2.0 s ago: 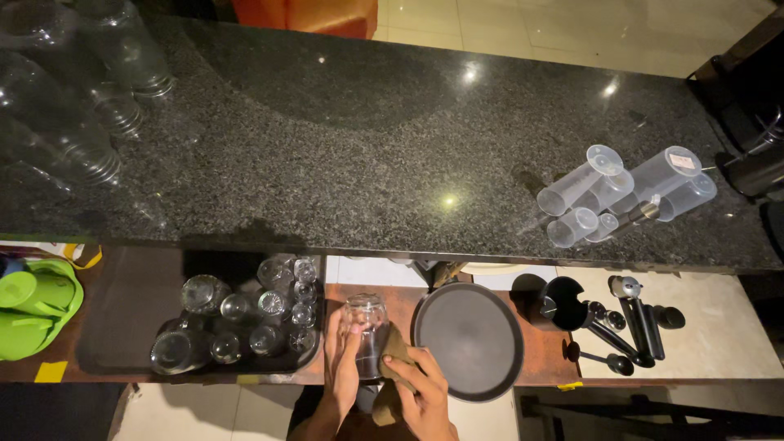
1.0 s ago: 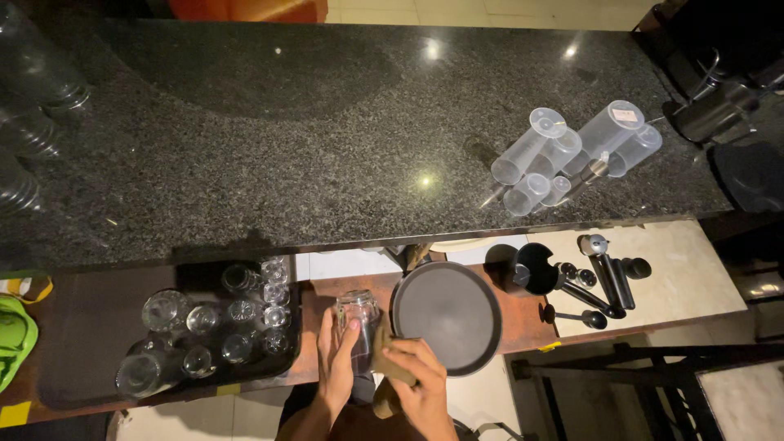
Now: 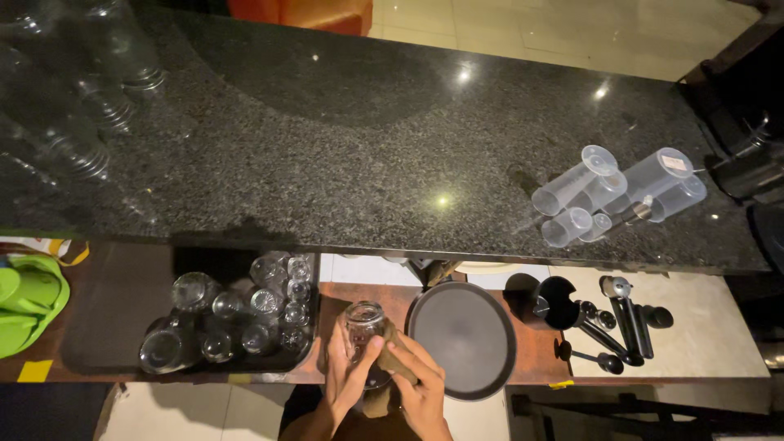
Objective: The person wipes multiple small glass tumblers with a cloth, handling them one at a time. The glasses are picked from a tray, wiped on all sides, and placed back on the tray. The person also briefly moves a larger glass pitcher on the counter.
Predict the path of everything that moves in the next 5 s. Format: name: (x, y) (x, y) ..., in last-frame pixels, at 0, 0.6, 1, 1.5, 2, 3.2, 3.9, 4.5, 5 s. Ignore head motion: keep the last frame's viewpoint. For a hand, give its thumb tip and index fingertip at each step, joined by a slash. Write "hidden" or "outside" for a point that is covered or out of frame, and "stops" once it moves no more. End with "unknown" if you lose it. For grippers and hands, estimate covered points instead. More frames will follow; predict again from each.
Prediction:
clear glass tumbler: (366, 339) (365, 343) (365, 342) (360, 340) (355, 331) (355, 334) (358, 356) (342, 344) (353, 354)
brown cloth: (392, 361) (387, 371) (390, 371) (389, 365) (380, 351) (380, 361) (386, 371) (366, 330) (379, 365)
left hand: (377, 340)/(366, 313) (355, 329)/(354, 313) (382, 343)/(356, 313) (359, 338)/(354, 311) (353, 327)/(352, 310) (370, 341)/(350, 314) (374, 359)/(356, 327) (364, 365)/(343, 323) (374, 377)/(352, 331)
right hand: (392, 369)/(391, 343) (390, 349)/(390, 327) (398, 352)/(398, 330) (390, 335)/(387, 316) (381, 345)/(382, 322) (389, 331)/(388, 311) (375, 345)/(369, 322) (369, 360)/(362, 340) (387, 343)/(378, 325)

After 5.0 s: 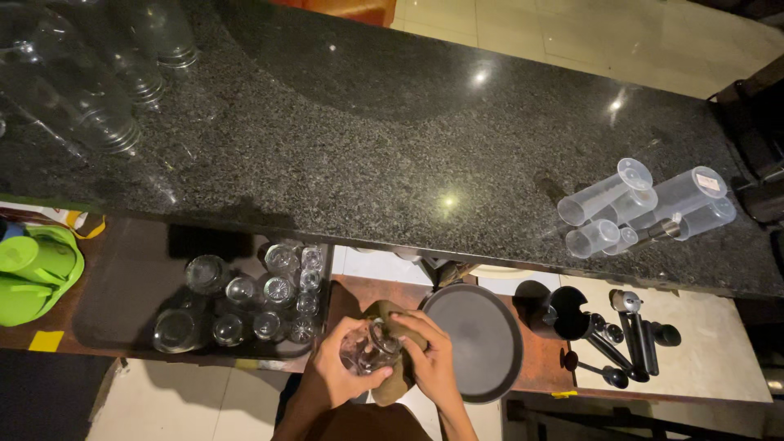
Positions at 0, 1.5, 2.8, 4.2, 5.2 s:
clear glass tumbler: (369, 347) (350, 329) (338, 327) (350, 320) (353, 321)
brown cloth: (394, 359) (373, 347) (375, 343) (363, 395) (364, 396)
left hand: (389, 371)/(369, 324) (365, 336)/(347, 316) (334, 324)/(322, 307) (348, 329)/(331, 298) (361, 326)/(333, 299)
right hand: (403, 338)/(395, 320) (383, 354)/(386, 335) (383, 364)/(385, 341) (374, 376)/(362, 346) (369, 370)/(361, 345)

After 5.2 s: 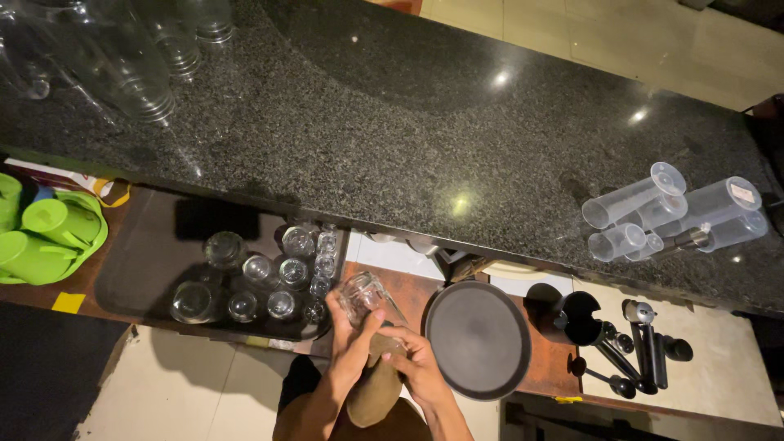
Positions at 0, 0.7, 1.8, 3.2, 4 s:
clear glass tumbler: (370, 307) (373, 310) (380, 295) (372, 294) (373, 294)
brown cloth: (376, 382) (377, 371) (378, 363) (387, 316) (386, 309)
left hand: (378, 313)/(351, 285) (379, 314)/(346, 295) (380, 299)/(355, 281) (369, 291)/(346, 276) (371, 293)/(344, 283)
right hand: (383, 358)/(376, 332) (385, 353)/(373, 330) (387, 348)/(381, 326) (403, 343)/(402, 312) (383, 334)/(395, 310)

